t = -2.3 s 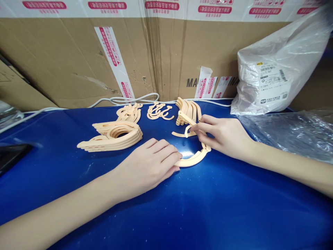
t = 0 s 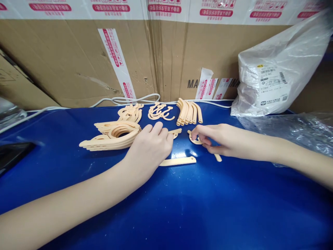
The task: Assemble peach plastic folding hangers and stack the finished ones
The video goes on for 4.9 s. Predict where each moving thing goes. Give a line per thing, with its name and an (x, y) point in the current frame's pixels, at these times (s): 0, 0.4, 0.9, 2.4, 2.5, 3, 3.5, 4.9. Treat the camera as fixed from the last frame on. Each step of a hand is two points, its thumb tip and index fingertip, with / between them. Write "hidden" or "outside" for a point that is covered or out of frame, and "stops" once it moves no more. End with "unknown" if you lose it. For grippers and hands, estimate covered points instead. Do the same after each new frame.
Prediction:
peach plastic folding hanger: (168, 150) (173, 151) (175, 145) (175, 144) (175, 144) (176, 146) (177, 150) (172, 180)
wavy peach hanger link: (205, 144) (204, 142) (204, 136) (199, 144) (199, 144) hidden hidden hidden
left hand: (162, 138)/(163, 144) (191, 171)/(184, 156) (185, 152)/(178, 155) (183, 150)/(182, 150) (183, 150)/(183, 150) (185, 152)/(183, 154) (185, 154)/(176, 159) (176, 144)/(173, 140)
right hand: (210, 146)/(198, 144) (196, 143)/(203, 136) (199, 140)/(202, 140) (192, 148)/(200, 148) (193, 148)/(200, 148) (192, 151)/(201, 147) (199, 158)/(202, 155) (196, 209)/(187, 196)

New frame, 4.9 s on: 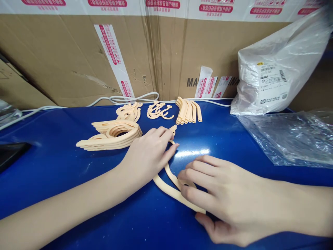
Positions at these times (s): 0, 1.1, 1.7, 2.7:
peach plastic folding hanger: (172, 181) (178, 155) (183, 162) (109, 128)
left hand: (175, 143)/(172, 140) (163, 148)/(173, 140) (186, 184)/(186, 140) (112, 134)/(115, 114)
right hand: (196, 210)/(187, 197) (193, 147)/(188, 147) (191, 156)/(186, 152) (191, 145)/(188, 145)

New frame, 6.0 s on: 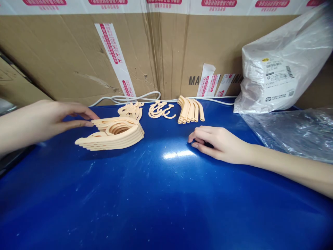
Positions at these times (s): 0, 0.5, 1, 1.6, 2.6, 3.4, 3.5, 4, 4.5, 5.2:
curved peach hanger arm: (200, 108) (200, 108) (200, 108) (200, 108) (210, 107) (212, 108) (214, 109) (211, 116) (186, 146) (186, 140)
curved peach hanger arm: hidden hidden hidden (198, 108) (198, 108) (211, 110) (213, 110) (209, 118) (186, 151) (186, 144)
right hand: (194, 146)/(189, 144) (194, 146)/(190, 145) (194, 146)/(190, 145) (196, 146)/(190, 145) (205, 116)/(215, 111) (212, 114)/(217, 112) (217, 113)/(221, 110) (210, 126)/(211, 116) (195, 154)/(195, 152) (195, 148)/(193, 142)

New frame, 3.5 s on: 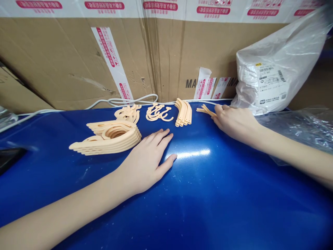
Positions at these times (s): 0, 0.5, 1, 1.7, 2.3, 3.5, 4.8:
curved peach hanger arm: (211, 112) (207, 120) (184, 150) (184, 144) (181, 150) (179, 166) (179, 166)
curved peach hanger arm: (209, 114) (206, 122) (184, 155) (184, 149) (181, 156) (182, 174) (182, 174)
peach plastic hanger hook: (166, 117) hidden hidden hidden hidden (163, 111) (159, 142)
right hand: (214, 116)/(218, 114) (207, 130)/(207, 120) (192, 158)/(192, 156) (192, 152)/(191, 145) (191, 160)/(199, 154) (167, 112)/(167, 112) (170, 150)/(172, 153)

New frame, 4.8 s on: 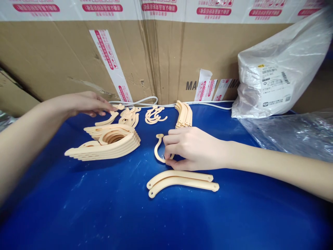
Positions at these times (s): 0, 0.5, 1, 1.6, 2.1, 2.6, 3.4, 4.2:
peach plastic hanger hook: (157, 150) (154, 152) (154, 157) stops
wavy peach hanger link: (112, 115) (112, 92) (166, 142) (189, 144) (190, 145) (190, 144) (181, 151) (185, 157)
left hand: (122, 107)/(114, 110) (121, 84)/(109, 84) (178, 136)/(168, 134) (183, 146)/(183, 150) (180, 147)/(186, 149) (183, 148)/(182, 150) (163, 163)/(170, 156) (154, 171)/(162, 165)
right hand: (169, 159)/(171, 162) (165, 159)/(166, 160) (176, 113)/(177, 112) (199, 146)/(198, 143) (199, 142)/(200, 144) (199, 140)/(198, 138) (193, 162)/(177, 151) (196, 168)/(182, 161)

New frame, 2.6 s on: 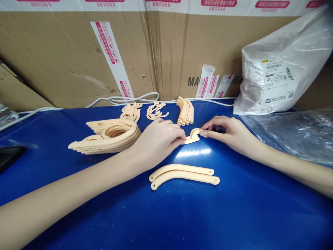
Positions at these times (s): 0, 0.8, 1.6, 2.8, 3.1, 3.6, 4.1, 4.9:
peach plastic hanger hook: (158, 148) (158, 148) (158, 149) (183, 200) (191, 203) (206, 228) (223, 151) (197, 146)
wavy peach hanger link: (193, 137) (184, 141) (188, 146) stops
left hand: (186, 141)/(184, 144) (167, 154)/(173, 147) (158, 161)/(165, 156) unknown
right hand: (201, 134)/(200, 132) (196, 154)/(180, 143) (199, 159)/(185, 152) (208, 170)/(194, 170) (214, 187)/(189, 164) (222, 232)/(212, 223) (213, 166)/(214, 158) (193, 153)/(186, 138)

